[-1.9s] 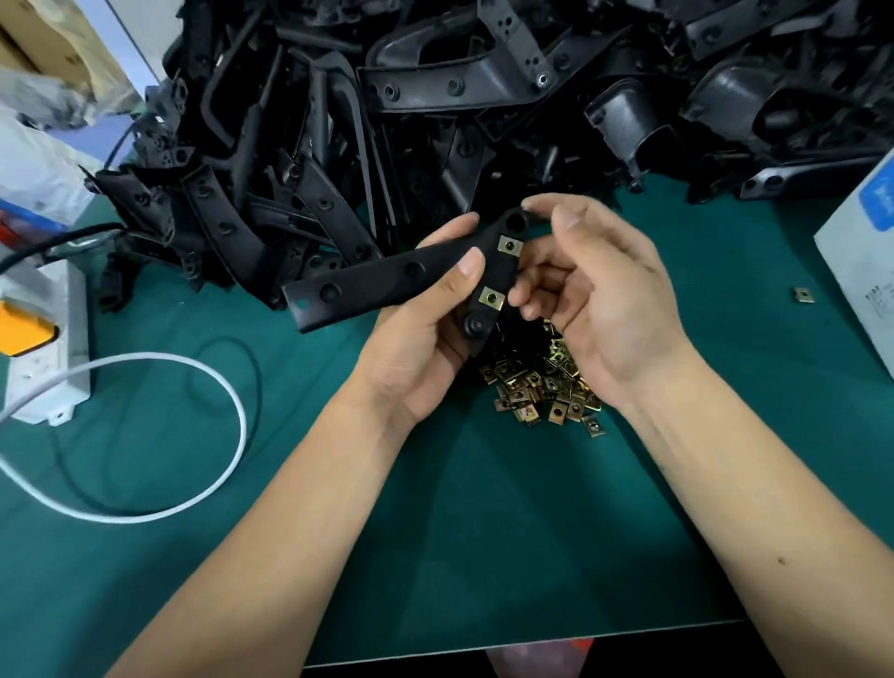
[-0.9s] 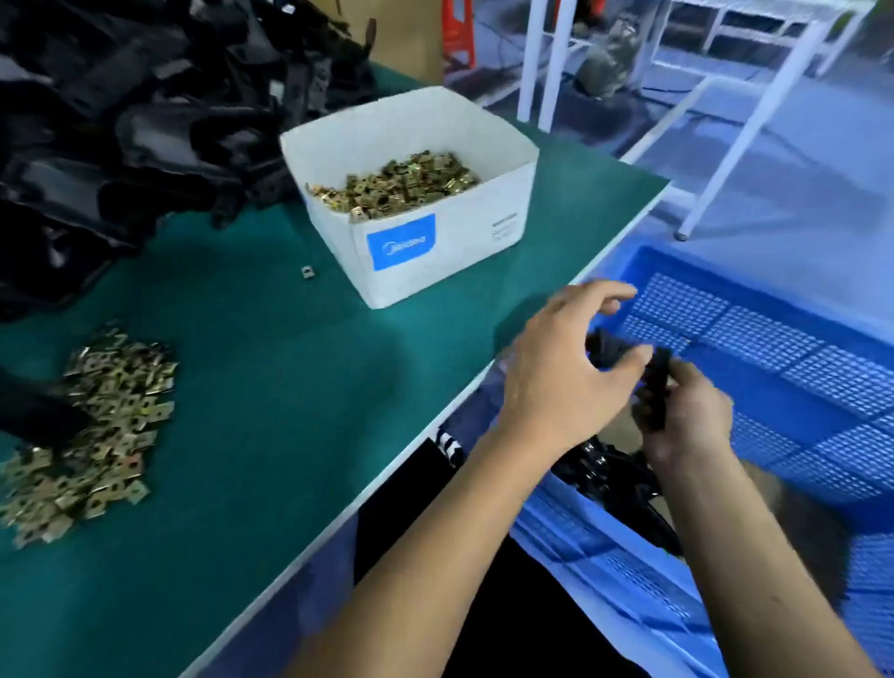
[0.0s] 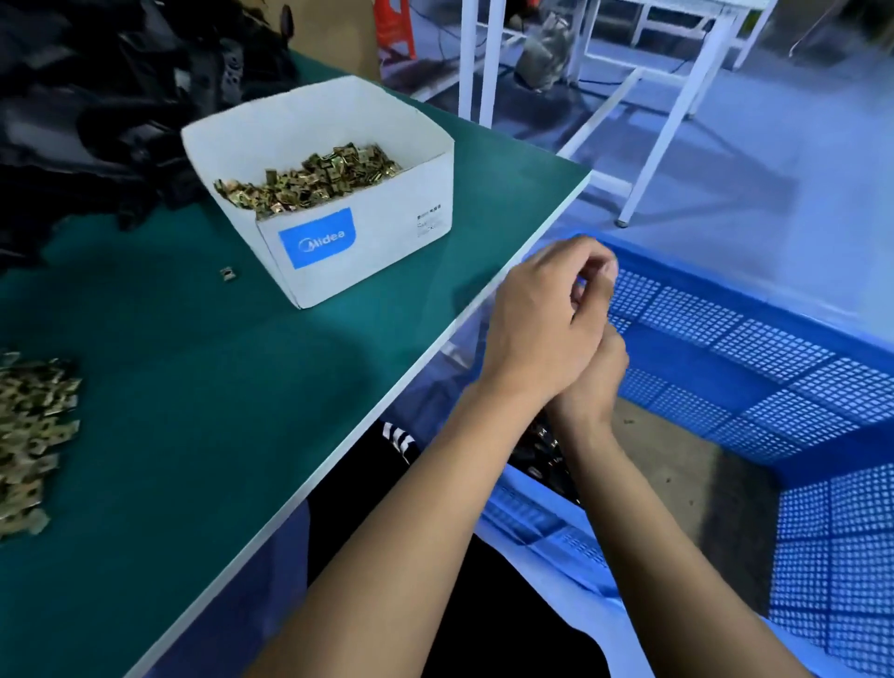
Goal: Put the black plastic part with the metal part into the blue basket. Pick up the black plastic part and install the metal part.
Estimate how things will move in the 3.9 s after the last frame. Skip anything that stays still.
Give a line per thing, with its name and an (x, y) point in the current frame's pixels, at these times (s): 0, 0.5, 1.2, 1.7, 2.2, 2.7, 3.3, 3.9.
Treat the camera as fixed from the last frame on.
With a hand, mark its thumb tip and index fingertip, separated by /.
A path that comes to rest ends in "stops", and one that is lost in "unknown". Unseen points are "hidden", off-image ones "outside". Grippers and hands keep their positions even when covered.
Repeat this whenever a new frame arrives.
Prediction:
left hand: (591, 267)/(599, 274) outside outside outside outside outside outside outside
right hand: (557, 316)/(550, 312) (13, 411)/(7, 411) outside outside outside outside outside outside

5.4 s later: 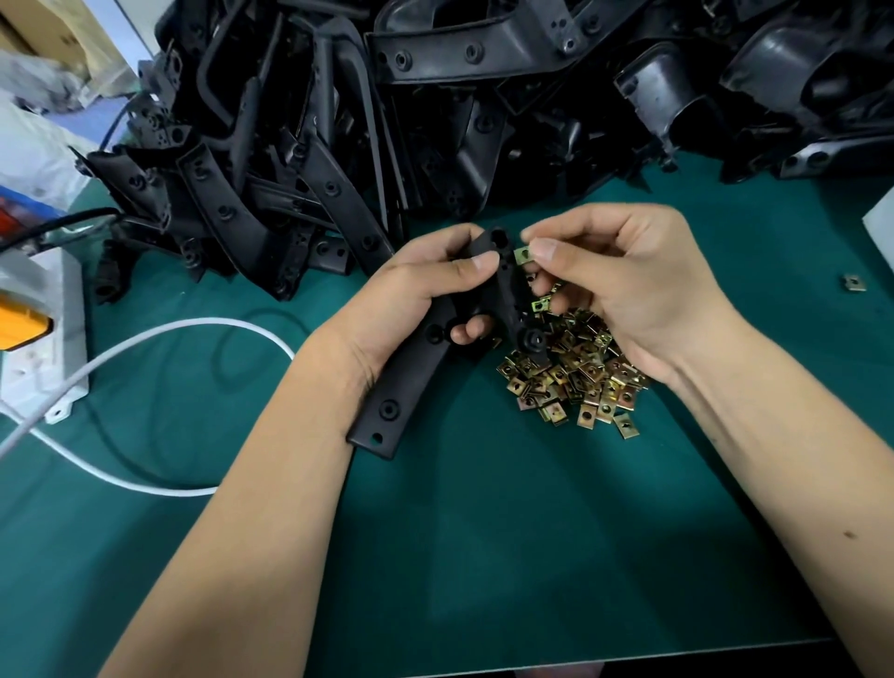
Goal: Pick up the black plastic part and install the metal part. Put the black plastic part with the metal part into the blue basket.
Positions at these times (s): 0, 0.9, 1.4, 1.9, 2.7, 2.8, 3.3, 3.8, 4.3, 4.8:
black plastic bracket: (436, 333) (378, 285) (408, 313) (419, 320) (436, 301) (445, 306) (453, 311) (451, 315) (607, 314) outside
brass metal clip: (524, 256) (395, 183) (448, 214) (467, 222) (462, 202) (471, 202) (487, 211) (485, 214) hidden hidden
brass metal clip: hidden hidden hidden (512, 261) (501, 237) (510, 236) (520, 249) (517, 252) hidden hidden
left hand: (495, 264)/(505, 258) (414, 213)/(411, 207) (475, 276)/(460, 242) (493, 289)/(476, 247) (468, 225)/(469, 216) (473, 224)/(470, 199) (476, 224)/(487, 204) (475, 228)/(480, 204) (651, 189)/(649, 175) outside
right hand: (534, 254)/(529, 245) (471, 356)/(483, 334) (536, 240)/(521, 259) (519, 257)/(523, 256) (494, 271)/(503, 248) (495, 260)/(510, 247) (500, 253)/(508, 258) (497, 254)/(513, 261) (674, 221)/(672, 228) outside

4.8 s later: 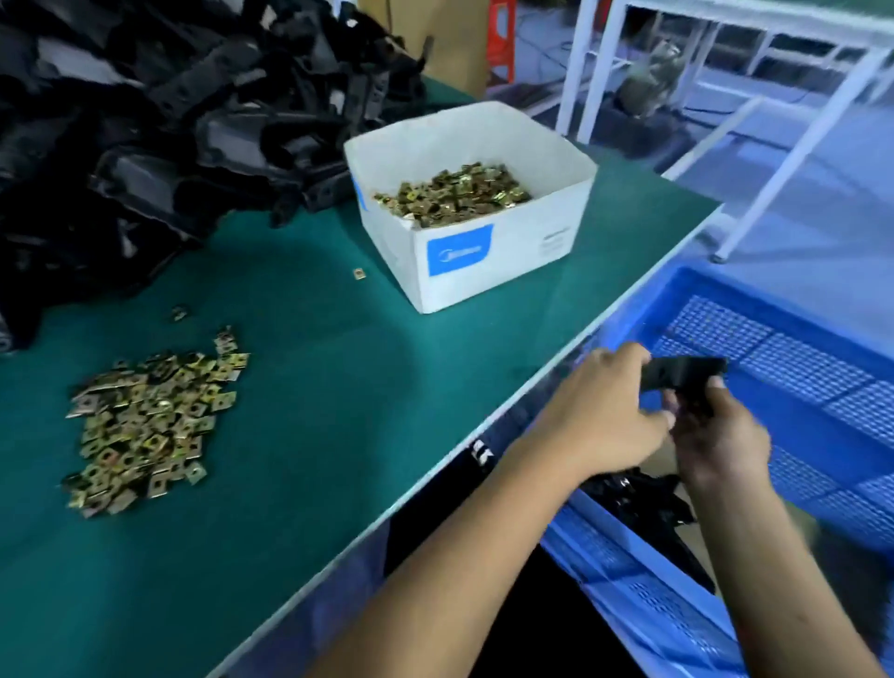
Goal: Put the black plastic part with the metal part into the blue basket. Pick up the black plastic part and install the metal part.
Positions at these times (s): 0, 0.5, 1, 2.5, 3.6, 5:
black plastic bracket: (673, 373) (664, 479) hidden hidden hidden hidden
brass metal clip: hidden hidden hidden (45, 331) (38, 358) (20, 364)
left hand: (666, 410)/(642, 370) (652, 470)/(653, 453) (416, 204)/(427, 192) outside outside outside
right hand: (707, 379)/(701, 387) (689, 483)/(669, 483) (518, 212)/(504, 214) (58, 328)/(49, 341) (59, 351)/(28, 362) (42, 359)/(29, 368)

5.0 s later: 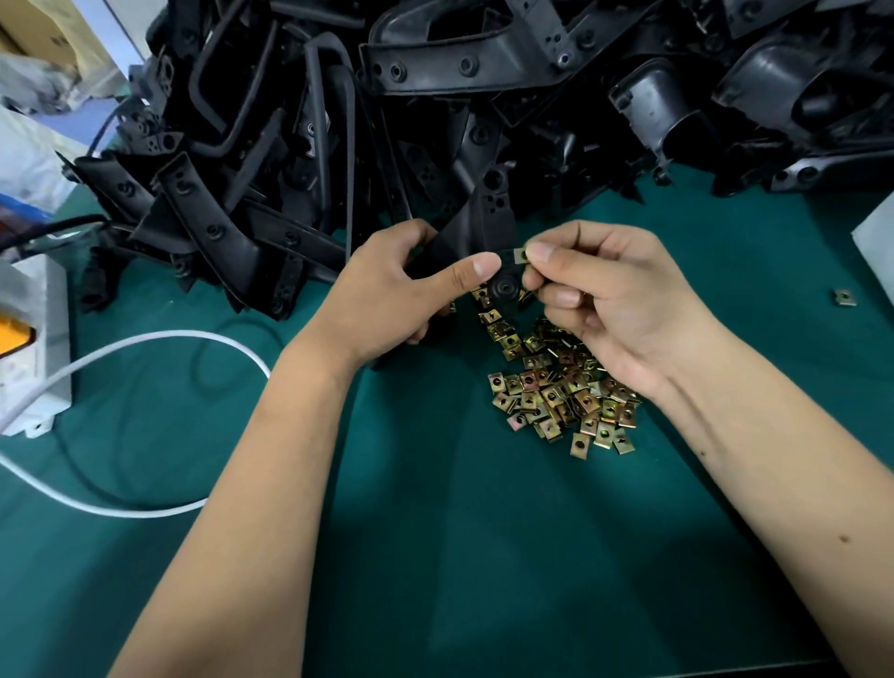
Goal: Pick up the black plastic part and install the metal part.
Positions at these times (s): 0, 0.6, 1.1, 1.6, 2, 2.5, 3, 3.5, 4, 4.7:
black plastic bracket: (458, 238) (476, 239) (477, 241) (413, 214) (424, 214) (427, 209) (461, 229) (446, 225) (452, 240) (468, 243)
brass metal clip: (521, 256) (521, 261) (489, 233) (457, 204) (467, 210) (467, 194) (495, 183) (472, 189) (494, 242) (500, 285)
brass metal clip: hidden hidden hidden hidden hidden hidden (501, 270) (501, 261) (530, 246) (521, 241)
left hand: (495, 253)/(451, 270) (503, 257)/(433, 273) (512, 260)/(424, 277) (447, 201)/(403, 252) (454, 206)/(413, 253) (454, 195)/(431, 244) (518, 288)/(484, 242) (507, 282)/(479, 249) (482, 319)/(467, 268) (487, 241)/(478, 250)
right hand: (532, 258)/(532, 264) (529, 262)/(529, 279) (522, 259)/(520, 280) (508, 287)/(516, 283) (491, 301)/(504, 294) (503, 265)/(514, 288) (507, 266)/(503, 263) (509, 271)/(503, 255) (539, 246)/(534, 229) (530, 244)/(518, 239)

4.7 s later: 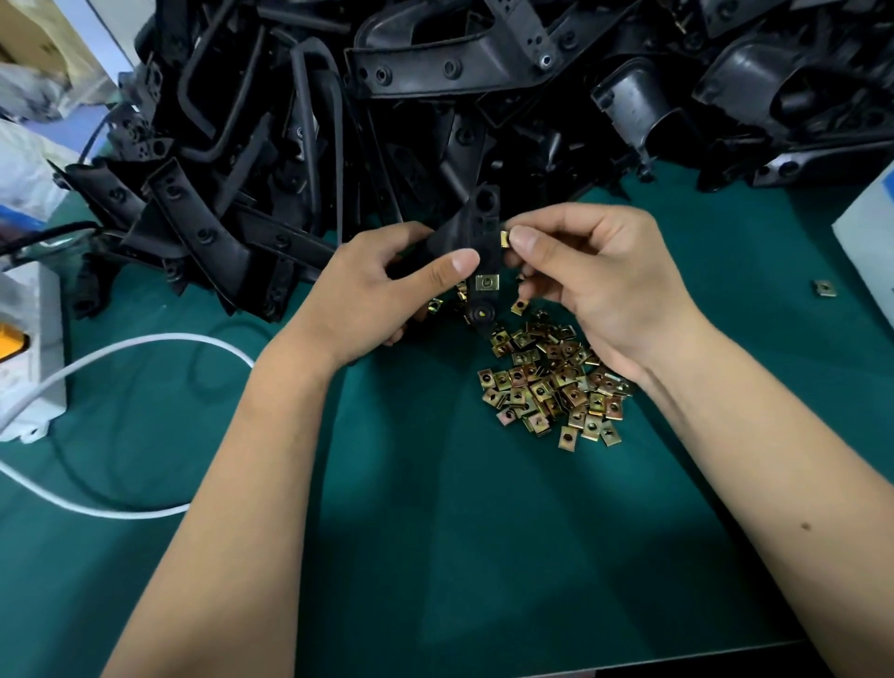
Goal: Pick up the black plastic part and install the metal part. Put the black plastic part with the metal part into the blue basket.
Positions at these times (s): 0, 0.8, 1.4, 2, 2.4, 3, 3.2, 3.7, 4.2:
black plastic bracket: (447, 242) (461, 252) (479, 253) (472, 248) (452, 227) (675, 166) outside outside hidden
brass metal clip: (486, 282) (500, 298) (526, 299) (520, 290) (502, 256) (732, 230) outside hidden hidden
brass metal clip: (506, 239) (514, 245) (519, 245) (515, 240) (490, 203) (739, 155) outside hidden hidden
left hand: (471, 240)/(464, 249) (493, 264)/(474, 268) (523, 265)/(482, 280) (512, 257)/(465, 289) (487, 223)/(450, 270) (679, 188)/(611, 236) outside outside outside
right hand: (515, 243)/(503, 238) (521, 247)/(516, 253) (517, 240)/(532, 262) (526, 235)/(522, 259) (514, 258)/(511, 273) (701, 252)/(706, 262) outside outside outside

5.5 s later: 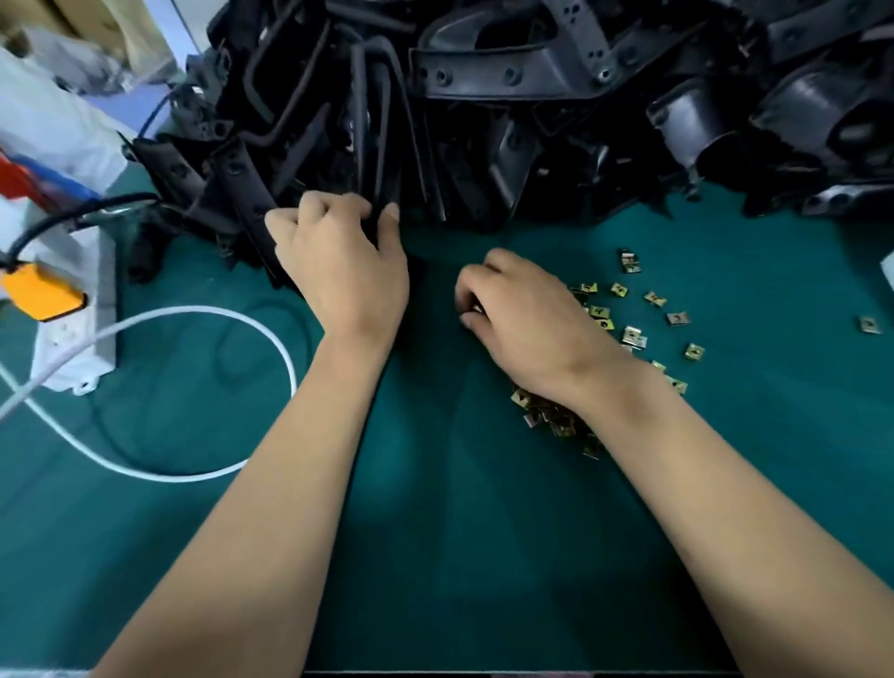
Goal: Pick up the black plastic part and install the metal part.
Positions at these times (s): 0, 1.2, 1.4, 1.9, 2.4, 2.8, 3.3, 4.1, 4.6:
black plastic bracket: (381, 175) (550, 256) (503, 235) (482, 281) (494, 281) (502, 283) (504, 283) (512, 286) (492, 284)
brass metal clip: hidden hidden (573, 250) (547, 266) (534, 286) (544, 285) (548, 287) (538, 300) (514, 285)
left hand: (386, 202)/(364, 211) (577, 275)/(530, 233) (542, 229)/(500, 279) (530, 285)/(494, 305) (541, 311)/(518, 300) (547, 306)/(527, 297) (554, 305)/(522, 294) (562, 314)/(506, 294) (496, 232)/(437, 291)
right hand: (461, 311)/(463, 301) (558, 260)/(553, 248) (567, 266)/(558, 237) (558, 268)/(540, 260) (539, 288)/(525, 274) (550, 283)/(539, 259) (555, 284)/(543, 262) (541, 295)/(548, 260) (544, 282)/(541, 264)

